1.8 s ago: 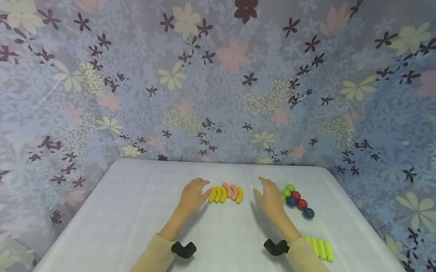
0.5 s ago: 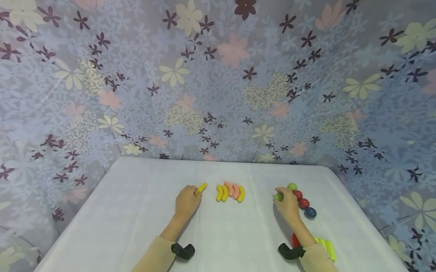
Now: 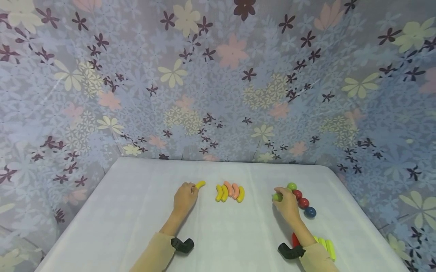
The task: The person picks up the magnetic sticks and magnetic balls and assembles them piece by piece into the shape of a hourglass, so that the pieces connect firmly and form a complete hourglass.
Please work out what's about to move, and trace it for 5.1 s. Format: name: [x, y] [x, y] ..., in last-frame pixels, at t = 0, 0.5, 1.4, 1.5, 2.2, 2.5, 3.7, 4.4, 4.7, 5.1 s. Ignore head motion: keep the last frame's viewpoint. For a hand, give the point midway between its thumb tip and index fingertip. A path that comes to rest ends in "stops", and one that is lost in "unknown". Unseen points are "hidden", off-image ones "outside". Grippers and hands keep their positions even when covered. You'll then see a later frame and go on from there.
yellow curved magnetic stick: [199, 185] [196, 188] [207, 217] [209, 219] [211, 227] [209, 228] stops
green magnetic ball: [277, 197] [273, 196] [237, 208] [233, 209] [219, 212] [215, 212] stops
yellow curved magnetic stick: [241, 194] [241, 194] [241, 194] [241, 194] [241, 194] [241, 194] [241, 192] [244, 196] [230, 205] [226, 210]
left hand: [202, 186] [202, 189] [216, 215] [218, 216] [221, 214] stops
right hand: [279, 193] [275, 192] [239, 205] [235, 206] [223, 209] [221, 209] [246, 188] [248, 195] [235, 203] [230, 208]

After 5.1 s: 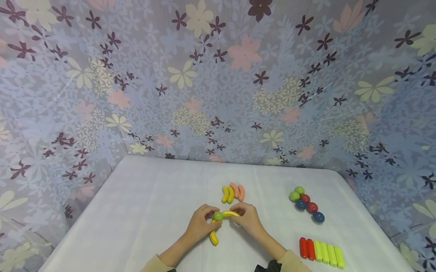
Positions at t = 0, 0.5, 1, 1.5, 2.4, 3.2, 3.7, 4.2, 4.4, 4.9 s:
yellow curved magnetic stick: [213, 235] [216, 237] [211, 240] [212, 239] [218, 239] [223, 239] [224, 241] [222, 245] stops
green magnetic ball: [218, 216] [216, 219] [211, 222] [209, 224] [209, 225] [212, 227] [212, 228] [210, 233] [209, 236] [208, 236]
yellow curved magnetic stick: [232, 214] [228, 212] [220, 211] [215, 210] [215, 209] [216, 211] [218, 212] [215, 214] [213, 214] [212, 215]
dark blue magnetic ball: [300, 205] [300, 205] [300, 205] [300, 205] [299, 205] [259, 205] [234, 209] [227, 209] [224, 211] [222, 212]
left hand: [226, 216] [225, 214] [223, 212] [220, 210] [219, 209] [221, 211] stops
right hand: [236, 212] [231, 210] [226, 208] [270, 196] [302, 202] [263, 202] [238, 207] [231, 208] [228, 209] [244, 192]

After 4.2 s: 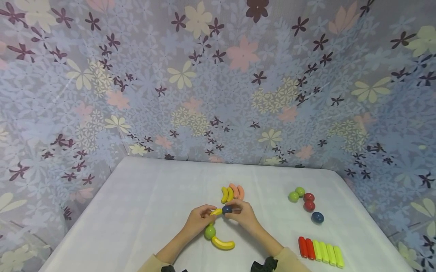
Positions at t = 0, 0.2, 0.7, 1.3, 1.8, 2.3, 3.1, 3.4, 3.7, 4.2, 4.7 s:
green magnetic ball: [210, 233] [208, 236] [207, 236] [207, 235] [208, 235] [209, 234] [207, 244] [207, 244] [208, 244] [210, 244] [212, 250]
yellow curved magnetic stick: [215, 214] [212, 214] [211, 215] [210, 214] [211, 214] [210, 214] [202, 229] [202, 230] [202, 231] [204, 233] [203, 240]
dark blue magnetic ball: [227, 209] [223, 211] [222, 212] [221, 211] [221, 210] [221, 209] [210, 214] [210, 213] [208, 213] [208, 214] [206, 217]
pink curved magnetic stick: [241, 192] [241, 192] [241, 190] [245, 194] [246, 203] [234, 211] [224, 212] [225, 214] [224, 213] stops
right hand: [231, 208] [227, 209] [243, 192] [252, 193] [250, 201] [241, 211] [230, 209] [235, 206] [266, 200] [314, 204] [320, 212]

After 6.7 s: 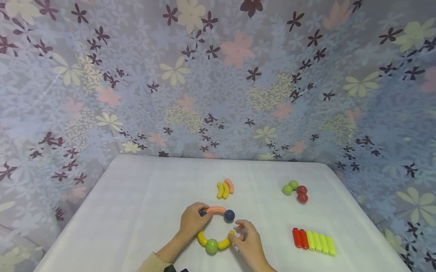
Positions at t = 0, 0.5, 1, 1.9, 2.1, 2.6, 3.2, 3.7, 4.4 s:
yellow curved magnetic stick: [226, 243] [231, 237] [238, 226] [240, 217] stops
green magnetic ball: [212, 246] [221, 249] [231, 242] [238, 233] stops
yellow curved magnetic stick: [201, 237] [206, 240] [214, 240] [222, 237] stops
dark blue magnetic ball: [202, 213] [205, 218] [208, 224] stops
dark blue magnetic ball: [229, 215] [229, 214] [229, 211] [229, 206] stops
red straight magnetic stick: [297, 237] [297, 237] [297, 237] [297, 237] [297, 237] [297, 237] [297, 237] [298, 237] [293, 229]
right hand: [237, 227] [237, 222] [242, 215] [241, 206] [241, 206] [241, 207] [294, 216] [304, 230] [298, 226]

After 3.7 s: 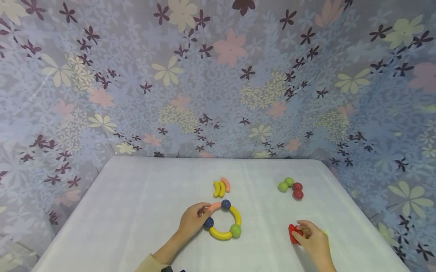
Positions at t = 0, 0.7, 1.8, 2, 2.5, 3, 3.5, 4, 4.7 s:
red straight magnetic stick: [294, 233] [289, 226] [233, 194] [229, 196] stops
red straight magnetic stick: [300, 232] [300, 232] [300, 232] [300, 232] [300, 232] [299, 234] [298, 236] [297, 233] [289, 223]
right hand: [300, 226] [294, 223] [238, 191] [234, 193] [241, 194] [275, 204] [301, 224] [301, 228] [294, 218]

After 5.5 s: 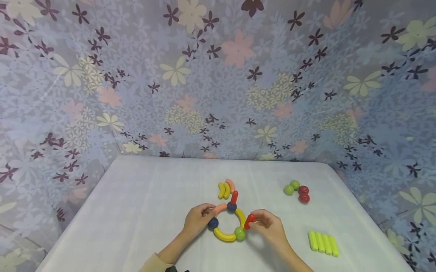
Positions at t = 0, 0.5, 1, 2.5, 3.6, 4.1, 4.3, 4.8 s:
yellow curved magnetic stick: [241, 216] [241, 216] [239, 214] [226, 202] stops
green magnetic ball: [240, 233] [240, 233] [241, 232] [237, 208] stops
yellow curved magnetic stick: [223, 236] [223, 236] [227, 238] [240, 222] stops
dark blue magnetic ball: [213, 223] [213, 223] [213, 226] [228, 229] stops
pink curved magnetic stick: [219, 208] [219, 208] [217, 210] [214, 224] stops
dark blue magnetic ball: [232, 207] [232, 207] [228, 206] [213, 209] stops
red straight magnetic stick: [234, 197] [234, 197] [230, 198] [213, 200] stops
red straight magnetic stick: [249, 221] [243, 225] [245, 222] [238, 198] stops
neon yellow straight magnetic stick: [313, 241] [313, 241] [313, 241] [313, 241] [313, 241] [310, 237] [307, 236] [308, 229]
right hand: [254, 218] [246, 223] [246, 227] [242, 201] [316, 228] [314, 230] [311, 229] [313, 222]

